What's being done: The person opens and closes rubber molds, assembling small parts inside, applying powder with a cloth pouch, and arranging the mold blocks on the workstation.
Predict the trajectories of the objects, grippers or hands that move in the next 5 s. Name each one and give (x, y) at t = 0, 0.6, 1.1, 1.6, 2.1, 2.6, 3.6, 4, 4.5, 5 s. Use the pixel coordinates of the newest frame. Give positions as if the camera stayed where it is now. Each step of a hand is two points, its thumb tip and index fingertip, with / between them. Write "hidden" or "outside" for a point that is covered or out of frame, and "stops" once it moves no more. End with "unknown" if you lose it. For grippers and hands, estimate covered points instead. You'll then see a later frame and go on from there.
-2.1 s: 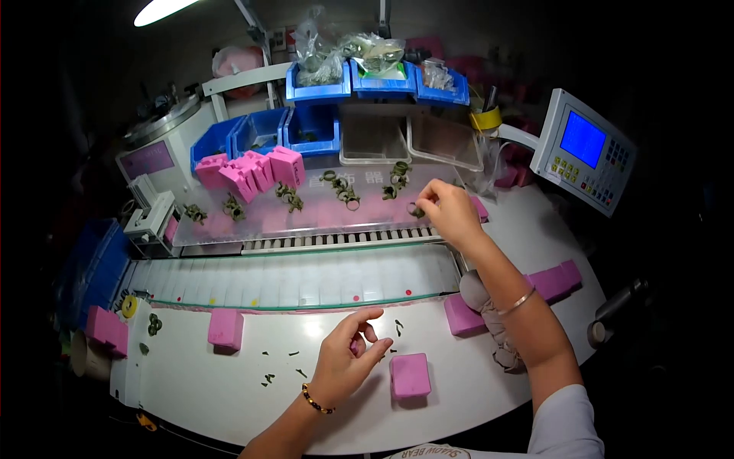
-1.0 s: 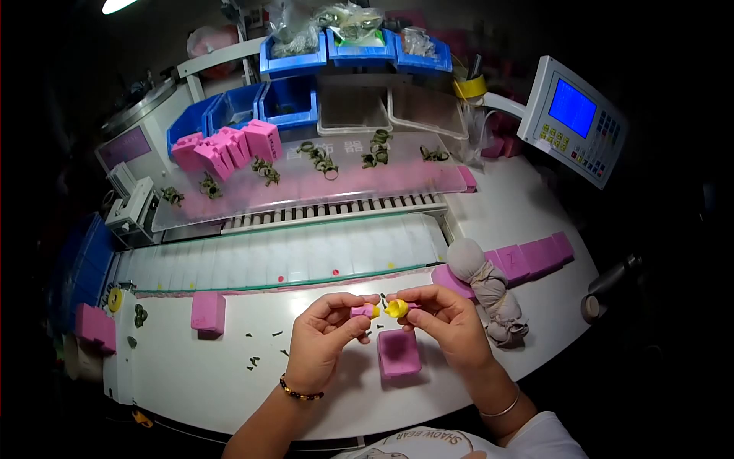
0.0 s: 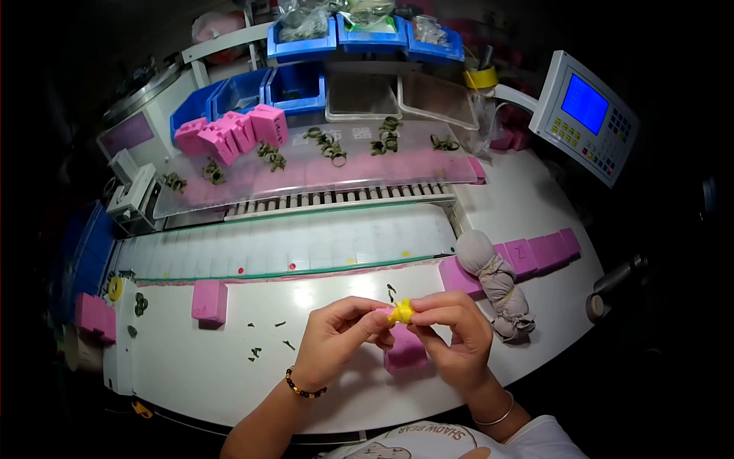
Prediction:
pink and yellow core half, large tip: (406, 310) (401, 319) (403, 308) (415, 310) (483, 241) (531, 230) (480, 242) (502, 249) (488, 250) (476, 250)
pink and yellow core half, small tip: (390, 314) (389, 319) (390, 320) (442, 283) (479, 252) (523, 244) (474, 255) (496, 259) (485, 260) (473, 259)
green wax sprue scraps: (391, 293) (391, 293) (391, 293) (391, 293) (391, 293) (392, 291) (283, 315) stops
left hand: (380, 316)/(390, 309) (378, 316)/(390, 321) (390, 330)/(386, 307) (394, 338)/(416, 319) (393, 319)/(392, 288) (387, 314)/(394, 296) (339, 360)/(349, 335) (354, 370)/(365, 349) (359, 373)/(370, 352) (379, 369)/(388, 343)
right hand: (412, 325)/(413, 315) (408, 330)/(414, 324) (401, 340)/(409, 291) (410, 341)/(402, 303) (472, 264)/(473, 232) (506, 252)/(524, 213) (468, 265)/(469, 240) (491, 266)/(503, 235) (479, 273)/(485, 242) (471, 265)/(478, 246)

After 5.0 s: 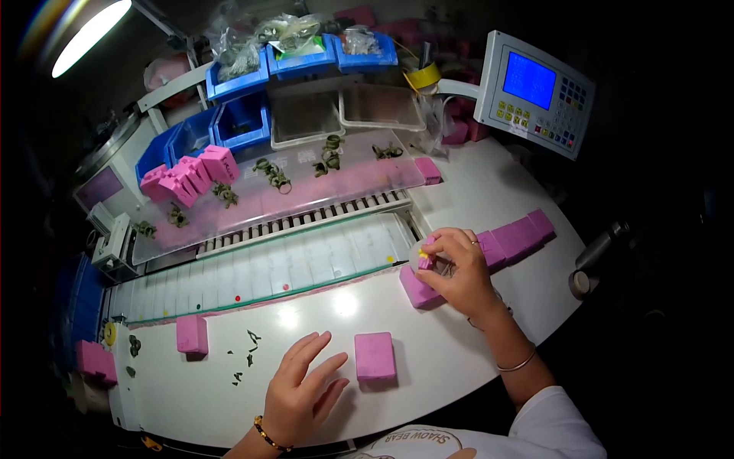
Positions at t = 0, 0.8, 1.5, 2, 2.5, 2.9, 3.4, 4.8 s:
pink rubber mold block: (375, 357) (371, 352) (358, 347) (372, 359) (360, 347) (373, 359) (371, 358) (377, 358)
pink and yellow core half, large tip: (427, 254) (415, 324) (370, 358) (387, 363) (380, 355) (410, 326) (400, 328) (376, 355)
pink and yellow core half, small tip: (424, 263) (414, 344) (370, 374) (381, 377) (374, 371) (404, 342) (396, 344) (368, 367)
left hand: (342, 381)/(343, 356) (373, 375)/(353, 354) (332, 348)/(341, 345) (346, 354)/(359, 352) (366, 367)/(357, 346) (380, 382)/(359, 345) (379, 380)/(359, 341) (383, 384)/(362, 349)
right hand: (424, 269)/(427, 249) (408, 366)/(419, 300) (367, 383)/(374, 349) (382, 387)/(393, 353) (372, 381)/(385, 332) (405, 353)/(411, 304) (397, 352)/(399, 317) (367, 372)/(384, 342)

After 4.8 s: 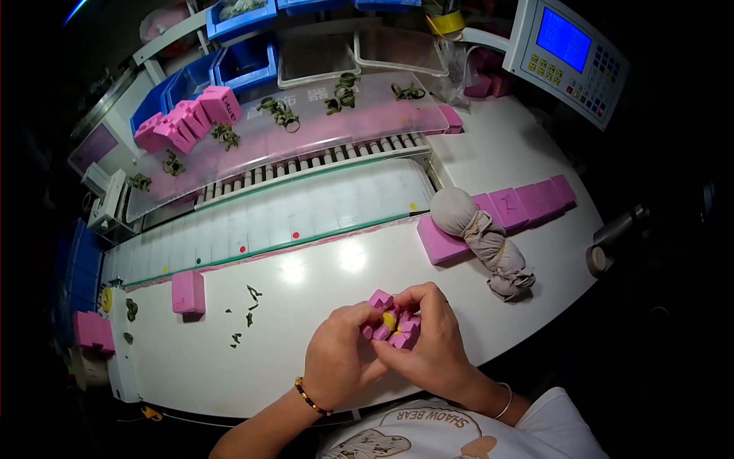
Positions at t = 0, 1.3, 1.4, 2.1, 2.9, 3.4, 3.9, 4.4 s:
pink rubber mold block: (390, 320) (359, 318) (360, 319) (355, 319) (361, 323) (364, 323) (371, 324) (371, 323)
pink and yellow core half, large tip: (391, 318) (367, 309) (368, 311) (364, 312) (373, 318) (374, 320) (377, 319) (379, 316)
pink and yellow core half, small tip: (382, 332) (362, 325) (363, 327) (360, 327) hidden hidden hidden hidden
left hand: (397, 351)/(376, 310) (346, 312)/(349, 307) (347, 313)/(350, 308) (346, 307)/(351, 304) (391, 351)/(367, 312) (384, 346)/(372, 307) (361, 331)/(378, 309) (374, 347)/(368, 299)
right hand: (380, 336)/(402, 303) (362, 335)/(378, 299) (365, 335)/(378, 301) (366, 340)/(368, 311) (360, 342)/(388, 303) (399, 331)/(375, 299) (403, 327)/(390, 315) (397, 332)/(395, 302)

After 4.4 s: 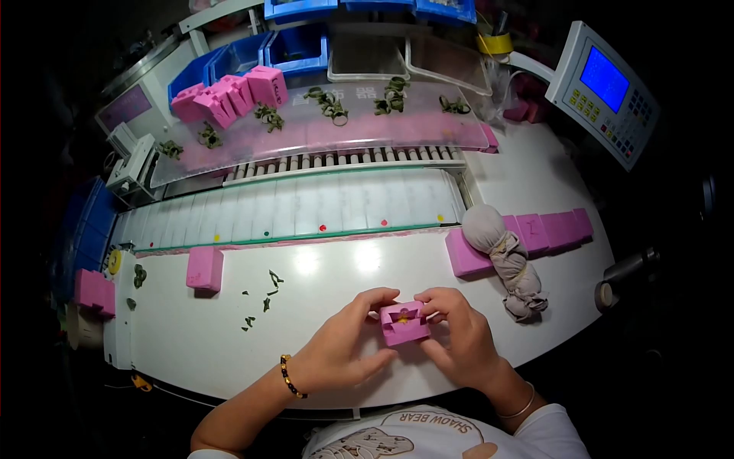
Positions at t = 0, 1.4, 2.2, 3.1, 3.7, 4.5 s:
pink rubber mold block: (405, 322) (267, 232) (156, 215) stops
pink rubber mold block: (204, 269) (204, 269) (205, 265) (363, 336) (381, 325) (383, 325)
left hand: (394, 348)/(397, 300) (298, 248)/(279, 240) (220, 274)/(190, 243) (366, 372)/(359, 302) (375, 358)/(363, 314) (356, 325)/(377, 306)
right hand: (417, 336)/(422, 306) (397, 318)/(390, 293) (409, 329)/(410, 307) (386, 364)/(392, 319) (403, 346)/(396, 334) (402, 346)/(393, 340)

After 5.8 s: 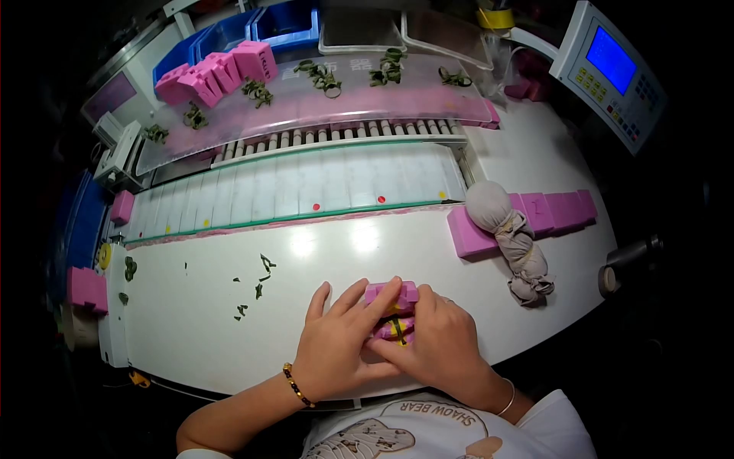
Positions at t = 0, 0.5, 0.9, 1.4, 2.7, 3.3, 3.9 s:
pink rubber mold block: (392, 308) (395, 302) (397, 301) (401, 297) (398, 297) (399, 285) (418, 328)
pink and yellow core half, large tip: (388, 329) (391, 323) (394, 322) (399, 330) (416, 259) stops
pink and yellow core half, small tip: (405, 325) (410, 316) (413, 316) (418, 328) (428, 243) stops
green wax ring: (397, 328) (402, 322) (403, 321) (409, 327) (421, 248) stops
cloth powder pouch: (510, 236) (510, 236) (510, 236) (510, 236) (505, 219) (459, 323) (528, 241)
left hand: (404, 362)/(397, 279) (409, 347)/(396, 268) (412, 344)/(399, 267) (411, 342)/(402, 266) (413, 351)/(390, 248) (406, 348)/(398, 257) (401, 362)/(426, 351)
right hand: (369, 342)/(412, 310) (380, 332)/(419, 308) (382, 330)/(420, 308) (385, 334)/(421, 313) (508, 249)/(513, 191) (428, 347)/(393, 340) (463, 248)/(442, 222)

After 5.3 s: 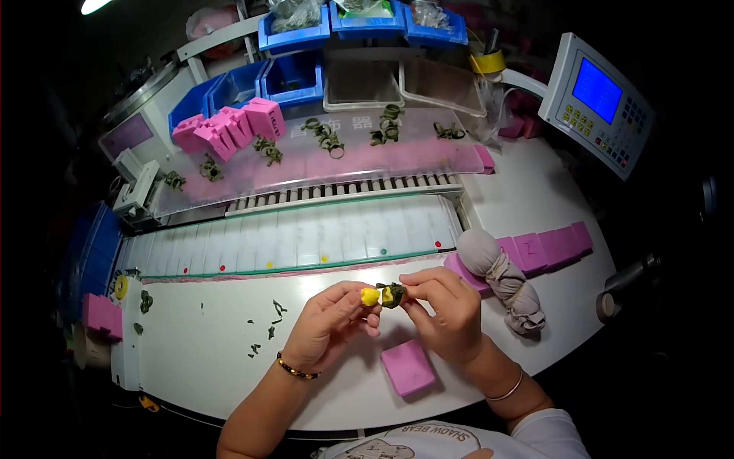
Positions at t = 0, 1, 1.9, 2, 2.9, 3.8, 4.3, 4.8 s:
pink and yellow core half, large tip: (368, 296) (357, 326) hidden hidden (358, 315) (342, 319) (342, 315) (342, 310)
pink and yellow core half, small tip: (393, 295) (380, 310) (384, 305) (384, 304) (412, 310) hidden hidden hidden
green wax ring: (391, 295) (376, 310) (363, 305) (361, 304) (364, 290) (367, 305) (382, 297) (471, 125)
left hand: (353, 292)/(372, 290) (388, 322)/(384, 300) (373, 303)/(378, 295) (371, 299)/(378, 294) (341, 282)/(361, 276) (383, 313)/(373, 290) (390, 320)/(373, 277) (375, 306)/(367, 282)
right hand: (404, 297)/(411, 293) (393, 300)/(397, 304) (397, 293)/(405, 306) (397, 292)/(405, 305) (403, 281)/(391, 288) (391, 293)/(391, 297) (395, 290)/(387, 299) (477, 123)/(478, 128)

